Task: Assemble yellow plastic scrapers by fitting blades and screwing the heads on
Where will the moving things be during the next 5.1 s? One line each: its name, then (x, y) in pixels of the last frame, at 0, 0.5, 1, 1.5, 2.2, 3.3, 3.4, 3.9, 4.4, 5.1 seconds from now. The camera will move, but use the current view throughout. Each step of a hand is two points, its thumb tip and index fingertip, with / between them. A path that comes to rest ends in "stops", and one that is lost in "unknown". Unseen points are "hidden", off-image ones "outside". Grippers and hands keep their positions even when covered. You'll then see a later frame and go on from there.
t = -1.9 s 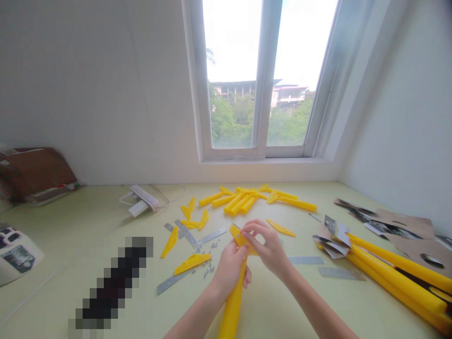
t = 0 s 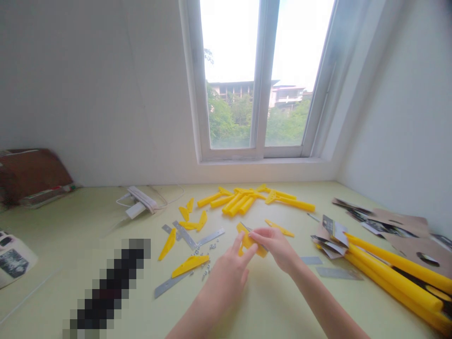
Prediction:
yellow plastic scraper: (244, 249) (245, 246) (240, 258) (233, 265) (235, 270) (232, 264) (228, 262) (221, 256) stops
small screwdriver with clear and red handle: hidden hidden hidden hidden hidden (266, 238) (266, 237) (261, 223) (257, 226) (258, 225)
left hand: (244, 270)/(259, 244) (237, 268)/(258, 246) (243, 263)/(254, 241) (245, 246)/(238, 228) (250, 252)/(243, 231) (244, 245)/(237, 228) (241, 242)/(235, 226) (233, 234)/(224, 221) stops
right hand: (251, 233)/(249, 239) (249, 234)/(249, 241) (262, 223)/(261, 221) (253, 226)/(250, 227) (254, 231)/(247, 227) (266, 230)/(264, 229) (269, 235)/(268, 232) (267, 225)/(265, 226) (263, 227)/(261, 231) (264, 227)/(263, 231)

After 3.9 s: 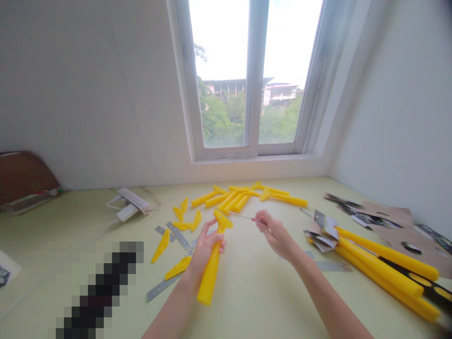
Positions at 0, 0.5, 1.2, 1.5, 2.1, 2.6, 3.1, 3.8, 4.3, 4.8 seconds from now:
yellow plastic scraper: (214, 255) (216, 255) (216, 256) (216, 256) (216, 257) (216, 257) (216, 258) (217, 258) (221, 264) (222, 264)
left hand: (226, 233)/(218, 220) (228, 234)/(220, 221) (227, 235)/(220, 221) (227, 235)/(220, 221) (227, 235)/(221, 221) (228, 236)/(222, 221) (227, 237)/(223, 221) (230, 239)/(226, 223) (237, 246)/(233, 228) (235, 246)/(232, 227)

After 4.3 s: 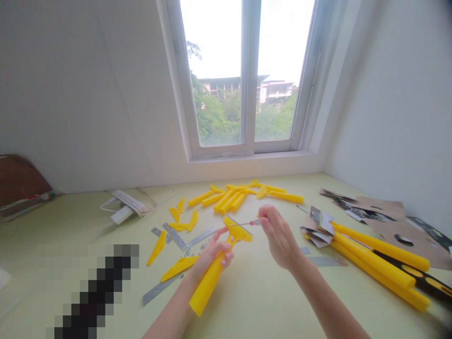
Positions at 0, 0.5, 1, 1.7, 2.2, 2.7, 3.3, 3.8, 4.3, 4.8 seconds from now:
left hand: (233, 245)/(229, 227) (231, 245)/(228, 227) (231, 246)/(229, 227) (231, 246)/(229, 229) (230, 245)/(228, 227) (231, 245)/(228, 226) (229, 243)/(226, 225) (229, 243)/(225, 225) (229, 242)/(221, 221) (227, 241)/(220, 220)
right hand: (264, 217)/(259, 221) (259, 220)/(256, 223) (257, 219)/(257, 223) (258, 223)/(257, 226) stops

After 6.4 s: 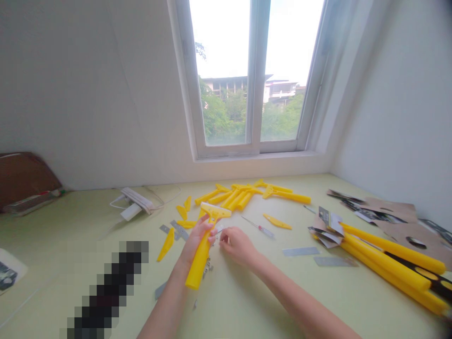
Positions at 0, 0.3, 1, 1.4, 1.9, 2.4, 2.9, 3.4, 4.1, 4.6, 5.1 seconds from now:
yellow plastic scraper: (203, 246) (213, 252) (224, 260) (222, 259) stops
small screwdriver with clear and red handle: (260, 228) (260, 228) hidden hidden (260, 227) (268, 215) (264, 218) stops
left hand: (214, 224)/(212, 213) (226, 232)/(222, 219) (239, 243)/(233, 227) (236, 238)/(231, 224) (234, 237)/(231, 223) (229, 233)/(222, 222) (231, 235)/(226, 223) stops
right hand: (224, 240)/(222, 243) (250, 221)/(249, 223) (251, 228)/(253, 233) (253, 225)/(252, 225) (266, 227)/(266, 230) (274, 213)/(273, 212) (268, 217)/(266, 217) (267, 219)/(266, 221) (264, 221)/(269, 226) (265, 223)/(266, 224) (267, 220)/(266, 220)

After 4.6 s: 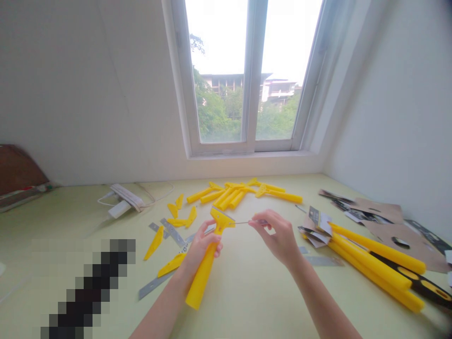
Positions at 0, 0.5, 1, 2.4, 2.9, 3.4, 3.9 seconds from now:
yellow plastic scraper: (208, 256) (208, 256) (207, 255) (206, 254) (218, 243) (210, 257) (206, 254)
left hand: (222, 236)/(218, 223) (221, 234)/(217, 221) (221, 233)/(217, 220) (218, 231)/(215, 219) (218, 241)/(228, 222) (221, 237)/(218, 218) (217, 229)/(210, 216)

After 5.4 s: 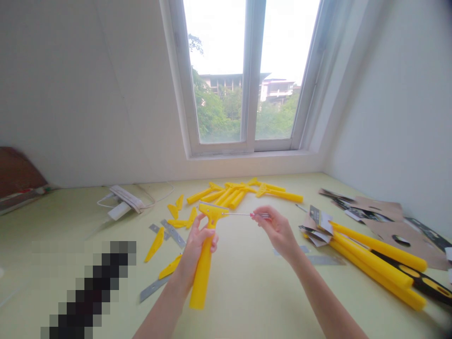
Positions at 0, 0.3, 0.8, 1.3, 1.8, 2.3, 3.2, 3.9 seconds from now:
left hand: (215, 229)/(207, 214) (216, 229)/(207, 214) (219, 234)/(213, 217) (222, 236)/(214, 218) (220, 234)/(213, 217) stops
right hand: (258, 216)/(256, 215) (258, 217)/(255, 215) (259, 220)/(256, 219) (260, 219)/(260, 223) (261, 218)/(260, 219) (258, 222)/(257, 224) stops

